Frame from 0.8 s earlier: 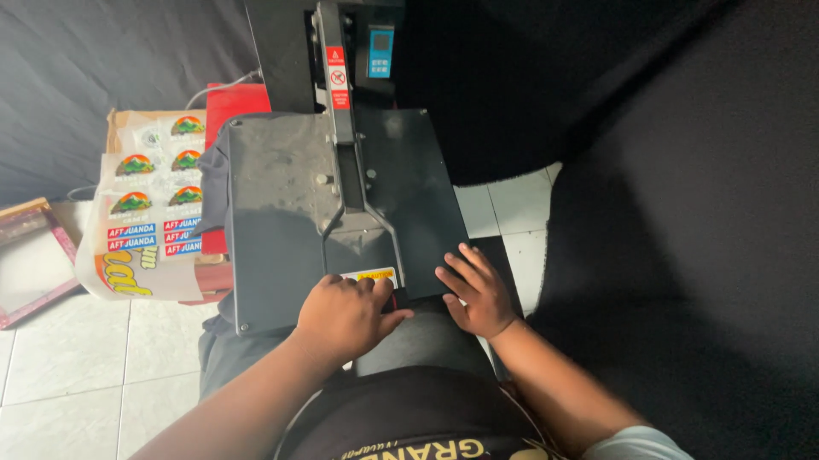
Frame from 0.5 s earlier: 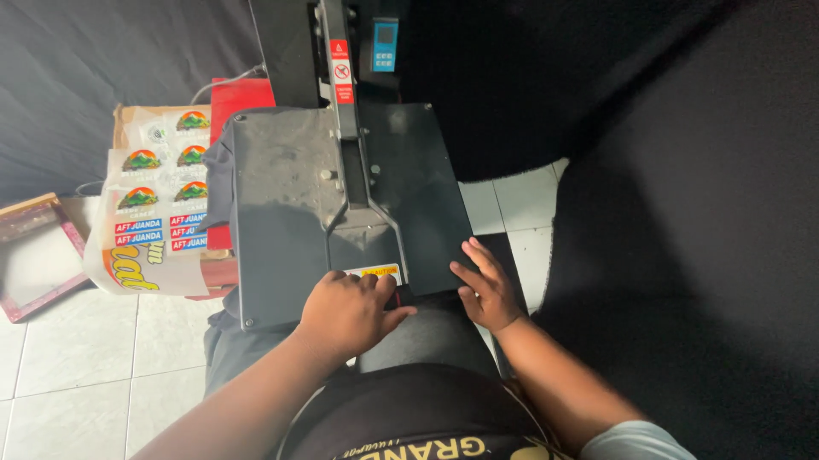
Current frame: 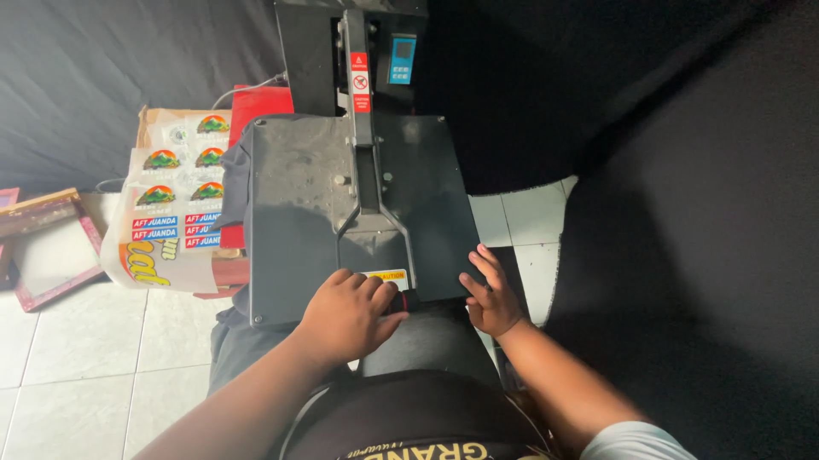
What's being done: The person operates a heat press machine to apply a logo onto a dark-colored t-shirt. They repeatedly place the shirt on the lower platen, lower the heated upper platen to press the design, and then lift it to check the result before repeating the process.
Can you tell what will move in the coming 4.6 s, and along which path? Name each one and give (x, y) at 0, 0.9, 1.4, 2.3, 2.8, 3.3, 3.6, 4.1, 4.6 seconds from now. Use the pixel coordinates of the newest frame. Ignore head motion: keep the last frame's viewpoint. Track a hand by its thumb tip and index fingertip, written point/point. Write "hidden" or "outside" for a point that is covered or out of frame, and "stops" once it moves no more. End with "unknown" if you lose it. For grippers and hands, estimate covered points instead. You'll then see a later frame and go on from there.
black heat press upper platen with lever handle: (365, 217) (364, 215) (364, 214) (358, 197) (371, 139) (375, 132) stops
left hand: (400, 319)/(388, 293) (272, 317)/(289, 297) (268, 326)/(284, 297) (238, 279)/(255, 258) (201, 153)/(229, 139) (319, 258)/(297, 225) (336, 262)/(311, 225) (335, 275)/(313, 239) (218, 224)/(211, 239)
right hand: (467, 301)/(457, 275) (474, 301)/(467, 277) (473, 299)/(464, 276) (503, 259)/(492, 232) (547, 157)/(522, 133) (414, 252)/(417, 218) (415, 261)/(409, 216) (417, 265)/(413, 231) (417, 266)/(415, 239)

